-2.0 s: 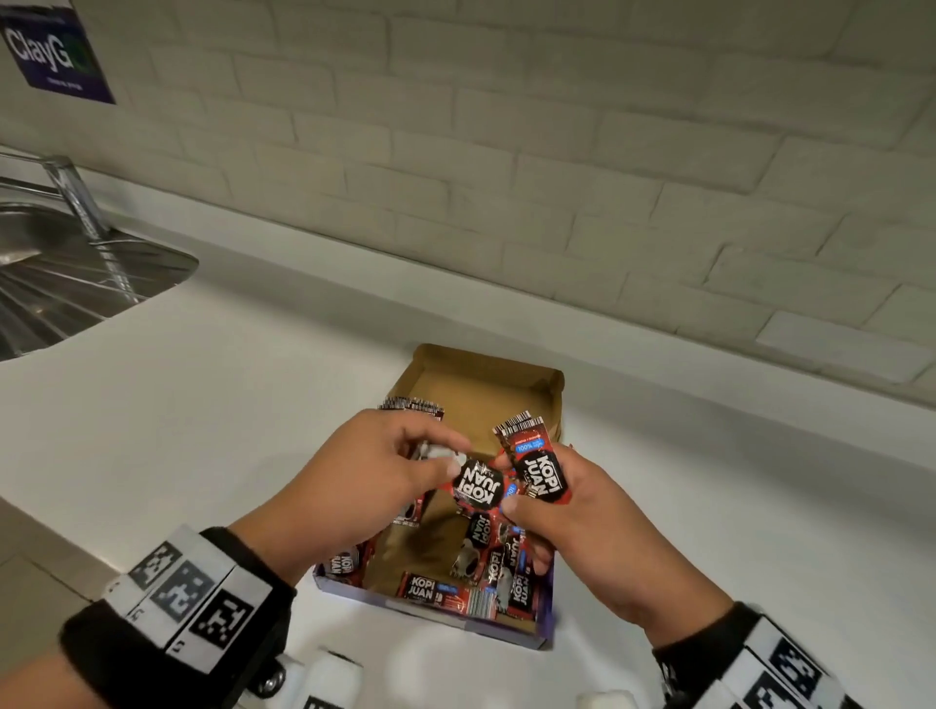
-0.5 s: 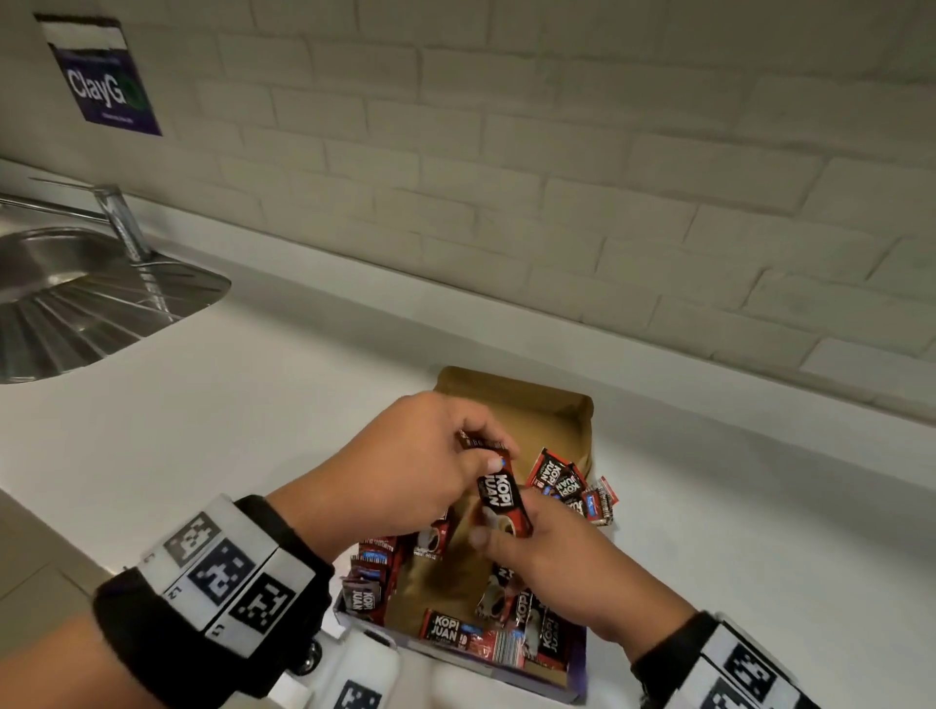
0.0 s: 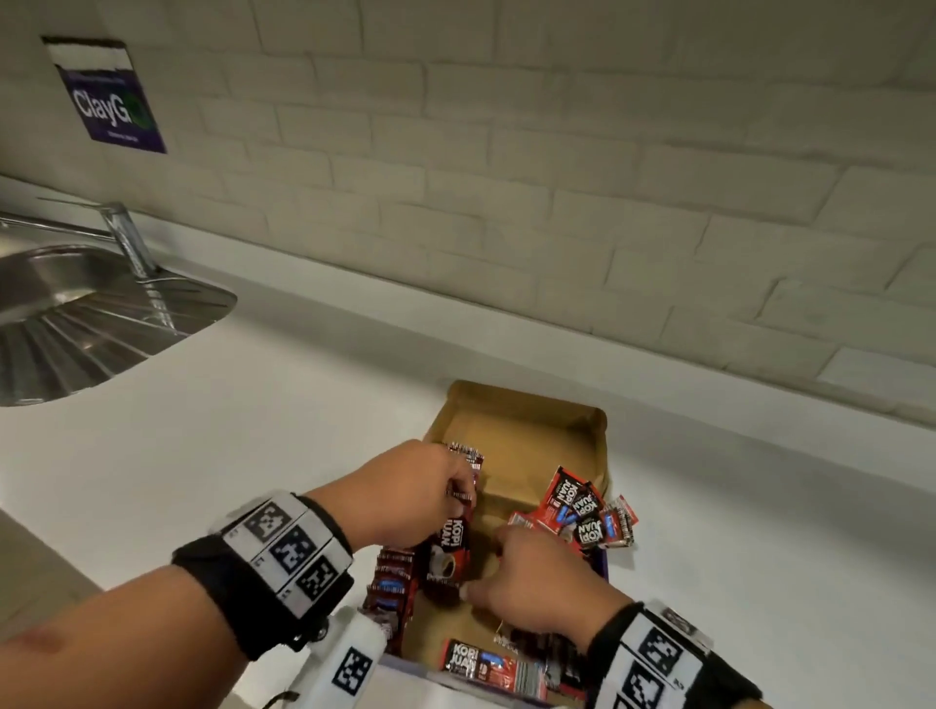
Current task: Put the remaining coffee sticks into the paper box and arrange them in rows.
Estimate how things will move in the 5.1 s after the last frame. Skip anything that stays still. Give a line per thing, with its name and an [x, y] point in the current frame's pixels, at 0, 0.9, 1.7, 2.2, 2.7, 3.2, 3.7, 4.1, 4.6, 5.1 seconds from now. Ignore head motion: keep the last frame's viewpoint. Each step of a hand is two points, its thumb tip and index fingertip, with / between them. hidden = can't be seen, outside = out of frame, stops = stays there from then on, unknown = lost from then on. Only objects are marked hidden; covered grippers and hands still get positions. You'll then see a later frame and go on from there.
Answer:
red and black coffee stick: [491, 670] [491, 670] [491, 670] [491, 670] [503, 654] [516, 638] [529, 620] [545, 563] [584, 583] [532, 522]
handful of red coffee sticks: [553, 655] [553, 655] [553, 655] [553, 655] [553, 655] [562, 654] [566, 644] [636, 577] [635, 560] [583, 541]
left hand: [461, 501]/[474, 501] [436, 510]/[444, 477] [441, 493]/[450, 464] [437, 486]/[445, 460] [494, 639]/[487, 649] [496, 635]/[510, 611] [522, 625]/[511, 623] [530, 570]/[555, 553] [548, 566]/[576, 546] [509, 476]/[509, 466]
right hand: [462, 587]/[475, 557] [437, 578]/[456, 542] [427, 589]/[475, 486] [486, 578]/[478, 526] [650, 653]/[646, 659] [573, 639]/[534, 607] [587, 619]/[554, 604] [615, 588]/[597, 562] [573, 549]/[574, 549] [529, 544]/[536, 532]

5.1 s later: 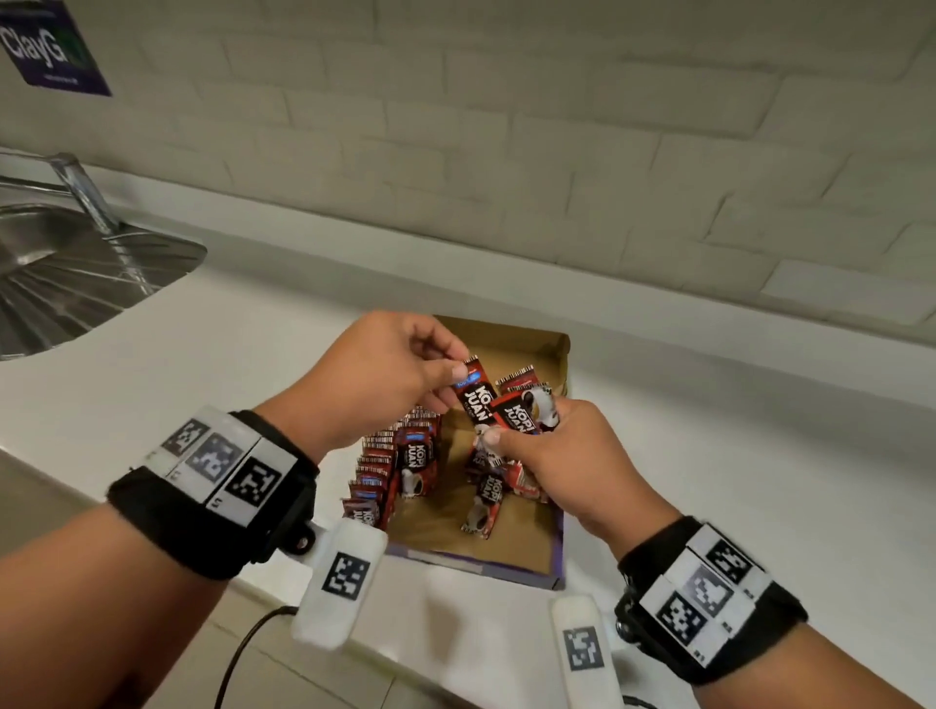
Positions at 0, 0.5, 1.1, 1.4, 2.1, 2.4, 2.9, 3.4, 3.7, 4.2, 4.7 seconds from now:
red and black coffee stick: [478, 402] [421, 459] [412, 464] [411, 464] [405, 463] [405, 463] [405, 463] [405, 463] [405, 463] [405, 463] hidden
handful of red coffee sticks: [526, 421] [551, 459] [570, 472] [573, 475] [536, 442] [564, 433] [543, 385] [545, 359] [590, 342] [570, 387] [558, 415]
red and black coffee stick: hidden hidden hidden hidden hidden hidden [493, 384] [485, 336] [469, 351] [409, 381] [407, 451]
left hand: [462, 372]/[461, 364] [419, 424]/[419, 427] [405, 421]/[407, 435] [407, 420]/[408, 431] [525, 421]/[508, 403] [498, 391]/[493, 386] [493, 363]/[493, 352] [494, 404]/[486, 405] [463, 398]/[461, 393] [416, 377]/[409, 373] [406, 447]/[403, 446]
right hand: [483, 430]/[490, 422] [524, 447]/[531, 457] [547, 468]/[550, 478] [552, 479]/[550, 475] [520, 459]/[509, 443] [545, 413]/[530, 417] [508, 422]/[527, 380] [502, 394]/[517, 367] [549, 378]/[563, 354] [547, 409]/[549, 417] [541, 430]/[538, 430]

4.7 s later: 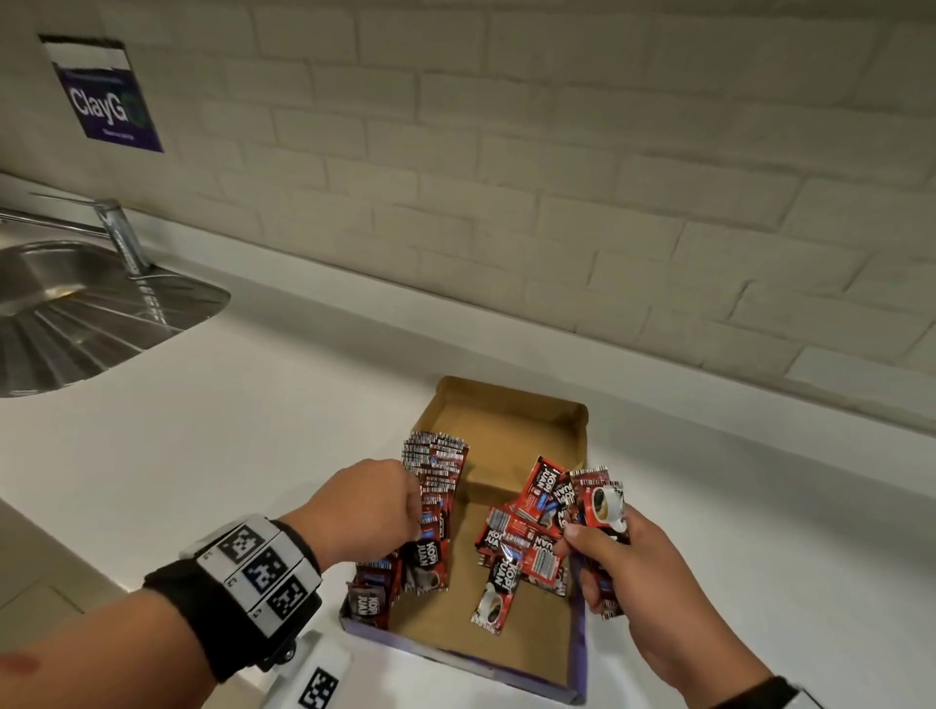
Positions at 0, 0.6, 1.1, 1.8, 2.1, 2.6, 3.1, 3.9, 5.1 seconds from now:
handful of red coffee sticks: [600, 523] [590, 533] [560, 542] [572, 510] [608, 481] [566, 505] [568, 516] [569, 522] [593, 520]
red and black coffee stick: hidden hidden hidden [519, 521] [545, 517] [521, 493] [442, 528] [417, 556] [418, 577]
left hand: [419, 526]/[416, 524] [412, 503]/[408, 511] [408, 502]/[406, 509] [523, 525]/[519, 514] [532, 548]/[515, 530] [503, 474]/[496, 465] [432, 496]/[424, 497] [413, 516]/[411, 514] [505, 527]/[499, 519]
right hand: [567, 520]/[563, 520] [571, 541]/[555, 522] [544, 547]/[529, 514] [524, 531]/[533, 522] [553, 500]/[561, 487] [521, 522]/[523, 510] [540, 529]/[533, 522] [543, 540]/[531, 528] [555, 507]/[553, 505]

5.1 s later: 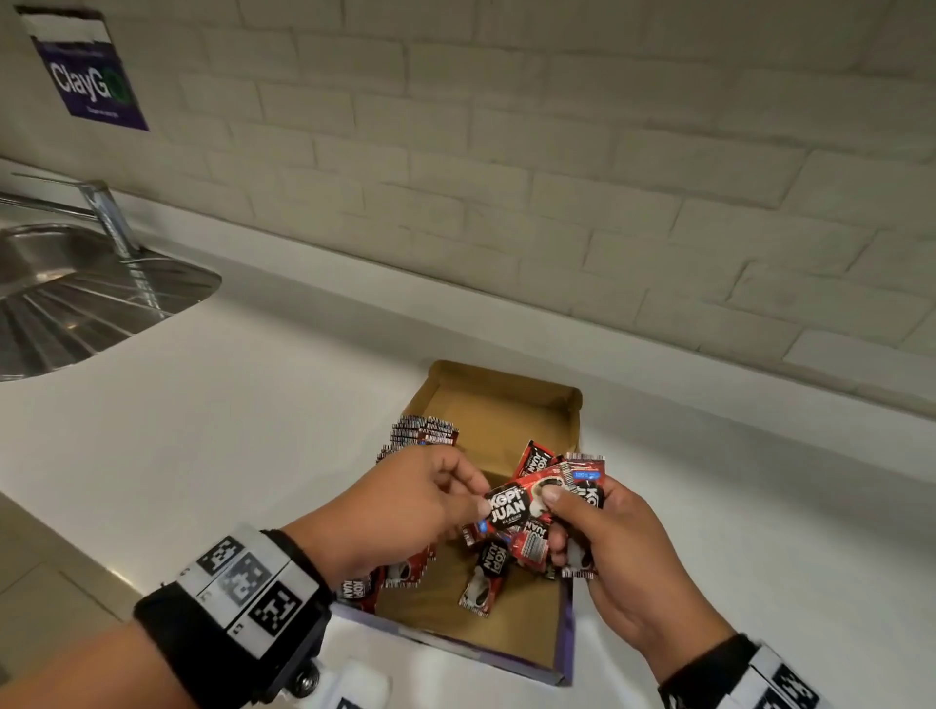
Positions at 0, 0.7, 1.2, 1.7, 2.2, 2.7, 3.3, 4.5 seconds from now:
handful of red coffee sticks: [581, 504] [552, 517] [563, 541] [558, 563] [557, 565] [549, 564] [512, 547] [405, 572]
red and black coffee stick: [512, 506] [474, 491] [430, 533] [406, 550] [398, 555] [406, 551] [399, 584] hidden
left hand: [490, 511]/[484, 503] [462, 490]/[458, 485] [423, 500]/[428, 497] [404, 522]/[406, 517] [402, 518]/[397, 517] [414, 514]/[421, 499] [479, 513]/[477, 487] [396, 536]/[405, 534]
right hand: [542, 491]/[540, 489] [502, 508]/[508, 501] [543, 526]/[529, 513] [556, 537]/[533, 514] [554, 540]/[533, 520] [545, 539]/[531, 527] [499, 533]/[501, 543] [437, 564]/[433, 576]

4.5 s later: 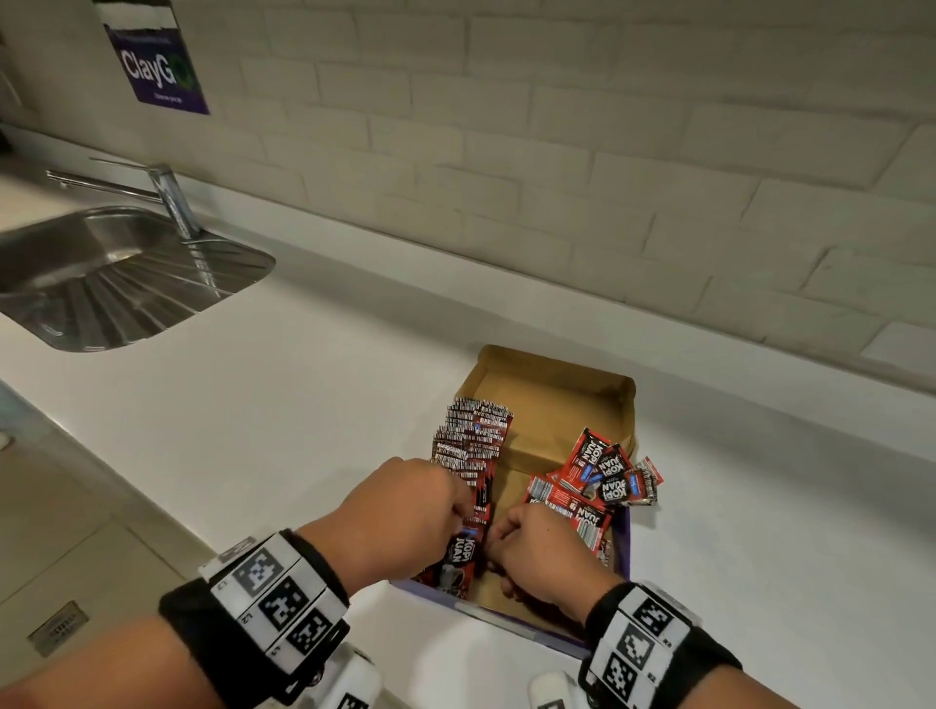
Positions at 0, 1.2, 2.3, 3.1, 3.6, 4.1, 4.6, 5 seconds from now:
left hand: [457, 515]/[464, 513] [461, 495]/[461, 484] [452, 495]/[464, 466] [465, 489]/[469, 464] [421, 462]/[439, 439] [485, 531]/[458, 452] [451, 508]/[437, 438] [457, 513]/[429, 435]
right hand: [491, 544]/[488, 555] [452, 566]/[468, 537] [453, 553]/[476, 554] [454, 558]/[478, 554] [456, 571]/[472, 552] [453, 570]/[455, 539] [459, 572]/[473, 551] [451, 573]/[473, 531]

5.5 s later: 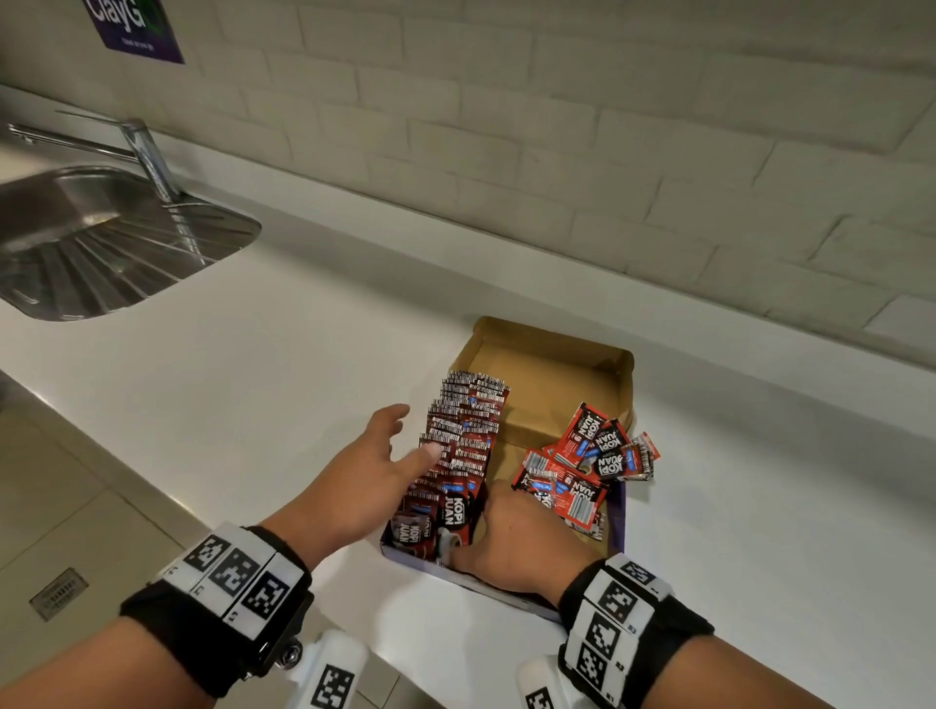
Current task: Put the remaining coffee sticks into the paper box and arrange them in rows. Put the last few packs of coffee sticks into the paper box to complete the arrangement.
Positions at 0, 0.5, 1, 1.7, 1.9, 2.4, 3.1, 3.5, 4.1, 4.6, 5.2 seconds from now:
small bunch of red coffee sticks: [607, 446] [607, 446] [607, 446] [625, 449] [629, 451] [709, 455] [612, 467] [592, 518] [560, 503] [553, 488] [606, 493]
left hand: [440, 441]/[412, 398] [434, 462]/[418, 414] [439, 445]/[431, 405] [601, 445]/[601, 389] [610, 452]/[623, 423] [713, 452]/[675, 437] [573, 463]/[593, 418] [579, 466]/[600, 450] [531, 468]/[523, 460] [513, 436]/[509, 432] [462, 525]/[410, 480]
right hand: [444, 542]/[459, 496] [444, 541]/[465, 494] [466, 549]/[488, 530] [634, 453]/[663, 454] [630, 460]/[637, 463] [730, 428]/[719, 438] [618, 466]/[606, 459] [602, 520]/[572, 497] [554, 519]/[548, 495] [541, 499]/[542, 472] [596, 504]/[593, 491]

